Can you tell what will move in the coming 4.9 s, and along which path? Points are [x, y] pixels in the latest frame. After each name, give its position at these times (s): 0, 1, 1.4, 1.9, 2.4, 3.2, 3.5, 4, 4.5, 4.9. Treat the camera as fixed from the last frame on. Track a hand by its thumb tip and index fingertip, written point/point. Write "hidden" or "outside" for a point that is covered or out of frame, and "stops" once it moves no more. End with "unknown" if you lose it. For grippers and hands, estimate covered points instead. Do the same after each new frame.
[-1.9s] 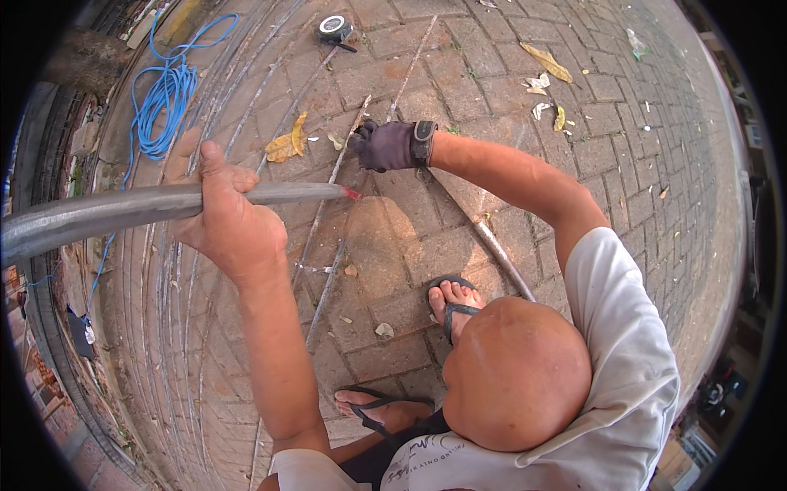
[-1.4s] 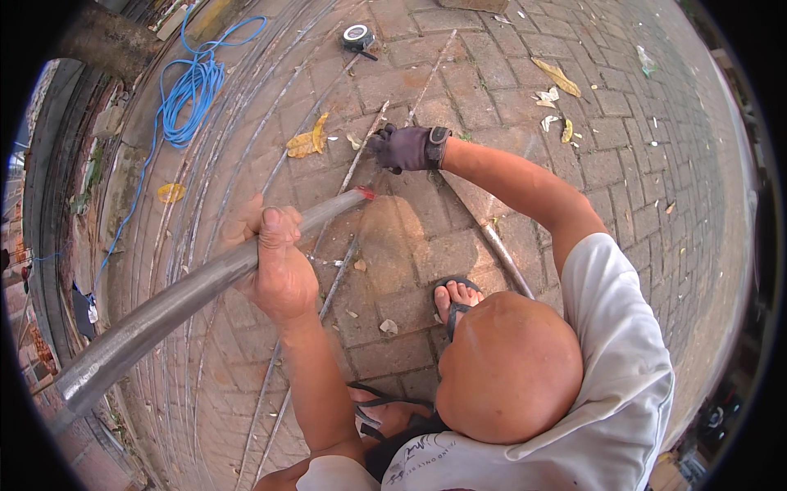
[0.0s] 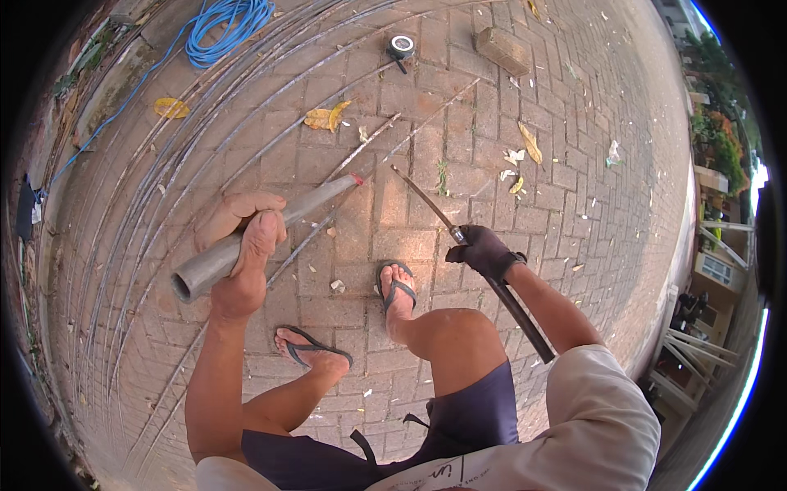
silver rebar bender with red tip: [293, 211] [302, 213] [344, 223] [329, 257] [343, 266] [355, 294] [330, 272] [362, 287] [361, 298] [354, 312]
dark rusty rebar bender: [459, 236] [461, 141] [464, 154] [465, 164] [465, 161] [471, 174] [474, 146] [467, 163] [473, 168] [479, 160]
left hand: [265, 214]/[277, 201] [350, 272]/[339, 254] [333, 311]/[323, 316] [273, 336]/[284, 342] [296, 352]/[315, 357] [334, 389]/[331, 391] [277, 349]/[276, 356] [352, 388]/[351, 387] [345, 396]/[351, 395] [329, 407]/[335, 404]
right hand: [449, 255]/[462, 249] [505, 163]/[516, 149] [498, 194]/[508, 178] [473, 210]/[487, 207] [473, 201]/[492, 201] [495, 211]/[504, 205] [490, 175]/[504, 178] [480, 188]/[497, 195] [491, 193]/[506, 193] [498, 178]/[515, 183]

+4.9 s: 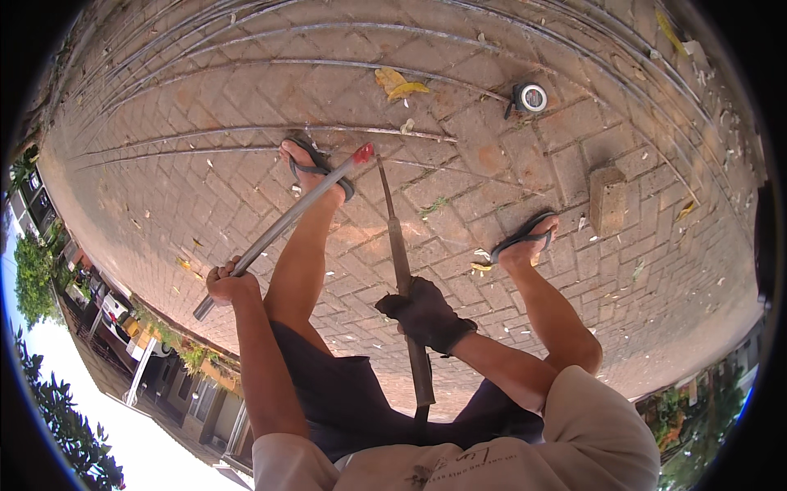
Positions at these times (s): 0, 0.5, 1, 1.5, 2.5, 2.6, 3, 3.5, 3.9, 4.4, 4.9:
silver rebar bender with red tip: [284, 222] [294, 226] [341, 262] [378, 282] [474, 267] [483, 267] [479, 250] [438, 273] stops
dark rusty rebar bender: [402, 270] [406, 262] [401, 385] [398, 360] [443, 292] [447, 287] [458, 268] [412, 294] stops
long thin steel rebar rod: [240, 150] [240, 150] [240, 150] [240, 150] [240, 150] [271, 152] [270, 157] [247, 225] [246, 242] [254, 204] [280, 165]
left hand: [213, 272]/[218, 271] [232, 271]/[236, 269] [363, 339]/[374, 327] [371, 354]/[386, 345] [247, 154]/[247, 145] [246, 150]/[247, 139] [238, 147]/[243, 139] [225, 175]/[224, 170] [230, 188]/[223, 190] [244, 162]/[234, 164] [273, 142]/[263, 143]
right hand: [379, 301]/[399, 308] [395, 287]/[402, 301] [402, 306]/[387, 312] [407, 300]/[394, 300] [408, 321]/[425, 318] [419, 303]/[432, 305] [437, 271]/[452, 276] [393, 224]/[396, 211] [400, 234]/[403, 232] [423, 199]/[426, 194] [462, 238]/[485, 246]

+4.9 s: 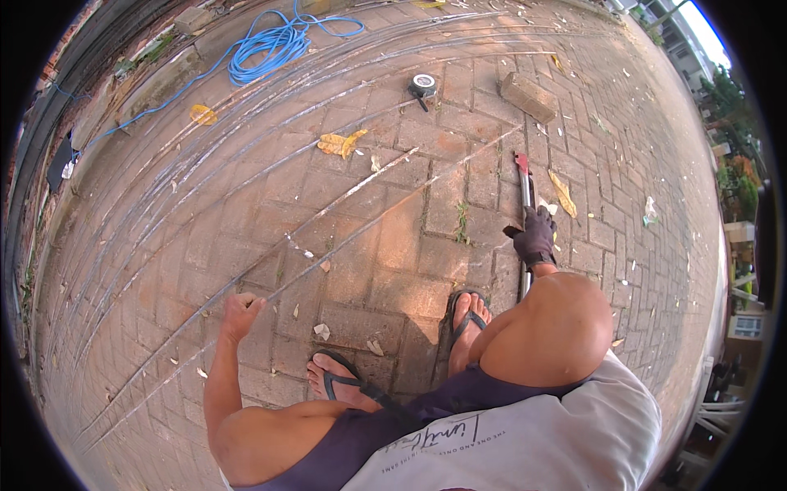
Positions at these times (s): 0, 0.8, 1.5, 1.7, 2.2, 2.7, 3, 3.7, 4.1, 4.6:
silver rebar bender with red tip: [529, 206] [529, 206] [529, 206] [529, 206] [529, 206] [529, 206] [529, 206] [529, 206] [550, 233] [495, 224]
dark rusty rebar bender: [534, 203] [532, 260] [509, 269] [519, 256] [519, 257] [509, 224] [527, 222] [494, 284] stops
long thin steel rebar rod: [280, 290] [296, 259] [298, 266] [305, 268] [310, 271] [314, 267] [314, 264] [303, 268] [299, 263] [306, 260]
left hand: [262, 302]/[252, 310] [286, 270]/[277, 275] [290, 275]/[276, 285] [296, 275]/[281, 287] [305, 277]/[289, 288] [306, 275]/[298, 284] [305, 273]/[292, 283] [294, 274]/[281, 286] [293, 269]/[281, 278] [296, 269]/[283, 277]
right hand: [509, 229]/[528, 210] [512, 272]/[523, 269] [521, 285]/[525, 283] [530, 285]/[533, 282] [532, 291]/[544, 279] [532, 268]/[545, 244] [538, 267]/[551, 252] [535, 300]/[540, 304] [546, 309]/[548, 315] [568, 263]/[586, 265]

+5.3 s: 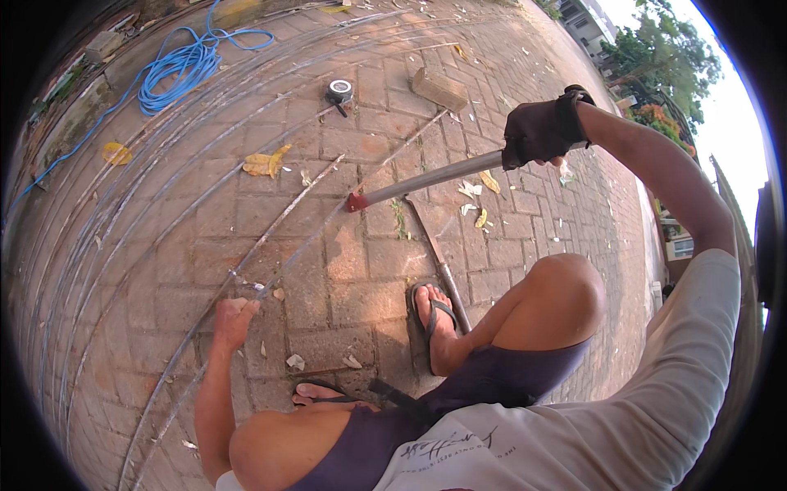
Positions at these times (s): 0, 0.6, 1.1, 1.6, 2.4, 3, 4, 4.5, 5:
silver rebar bender with red tip: [440, 176] [420, 148] [422, 148] [421, 148] [397, 164] [301, 30] [565, 39] [503, 30] [438, 44]
dark rusty rebar bender: [444, 270] [444, 270] [444, 270] [444, 270] [444, 270] [444, 270] [481, 266] [474, 222] [462, 180]
long thin steel rebar rod: [263, 292] [266, 291] [267, 292] [267, 292] [270, 308] [221, 342] stops
left hand: [256, 303]/[245, 317] [260, 299]/[249, 311] [260, 300]/[249, 312] [259, 300]/[249, 314] [267, 318]/[255, 327] [537, 32]/[513, 50] [611, 244]/[591, 256] [579, 265]/[554, 252] [588, 269]/[556, 254]
right hand: [508, 167]/[530, 165] [480, 124]/[495, 107] [488, 116]/[498, 98] [486, 119]/[498, 101] [440, 152]/[438, 127] [398, 184]/[394, 158] [504, 286]/[515, 286] [477, 210]/[511, 223] [462, 170]/[500, 174]

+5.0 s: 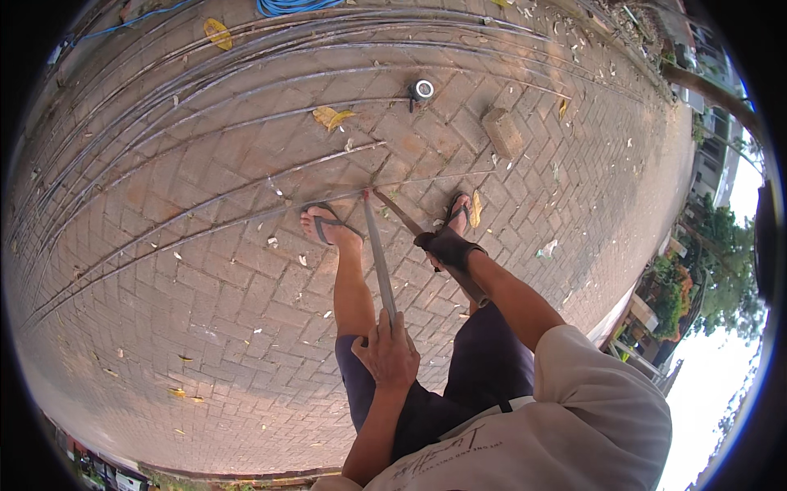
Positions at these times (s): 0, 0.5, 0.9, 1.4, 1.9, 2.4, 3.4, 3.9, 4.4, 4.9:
silver rebar bender with red tip: [379, 258] [374, 260] [354, 266] [362, 259] [357, 260] [349, 263] [336, 266] [330, 273] [407, 249] [433, 229]
dark rusty rebar bender: [421, 233] [436, 238] [437, 238] [433, 239] [438, 247] [457, 235] [451, 229] [455, 236] [453, 229] [531, 211]
left hand: [402, 333]/[397, 316] [380, 324]/[369, 319] [360, 333]/[348, 340] [369, 328]/[357, 338] [364, 326]/[350, 338] [354, 329]/[343, 338] [329, 336]/[324, 346] [336, 357]/[320, 359] [427, 294]/[431, 302] [477, 249]/[477, 251]
right hand: [412, 241]/[429, 257] [426, 251]/[438, 263] [429, 246]/[435, 263] [423, 250]/[428, 263] [430, 266]/[436, 277] [456, 259]/[461, 259] [461, 269]/[472, 275] [464, 271]/[475, 276] [454, 254]/[457, 261] [560, 241]/[565, 237]

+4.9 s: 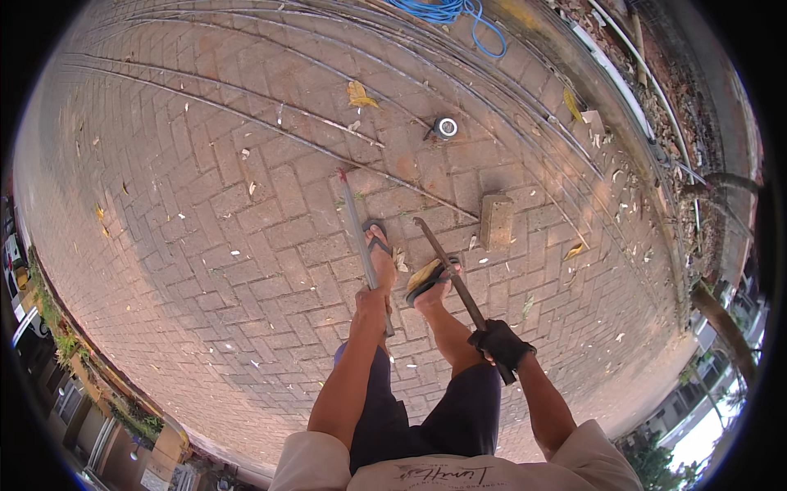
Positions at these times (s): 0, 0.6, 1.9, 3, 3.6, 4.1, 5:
silver rebar bender with red tip: [360, 239] [314, 261] [374, 250] [374, 250] [374, 250] [383, 257] [303, 212]
dark rusty rebar bender: [460, 286] [535, 185] [521, 150] stops
long thin steel rebar rod: [264, 124] [264, 124] [298, 142] [273, 135] [302, 138] [321, 140] [318, 137]
left hand: [384, 289]/[383, 292] [368, 280]/[370, 286] [425, 214]/[428, 216] [421, 207]/[424, 204] [422, 213]/[420, 213] [409, 263]/[401, 255] [285, 210]/[276, 202]
right hand: [469, 336]/[479, 340] [545, 229]/[555, 213] [478, 212]/[480, 200] [477, 210]/[475, 200] [455, 212]/[456, 216] [465, 212]/[462, 214] [470, 215]/[471, 218]

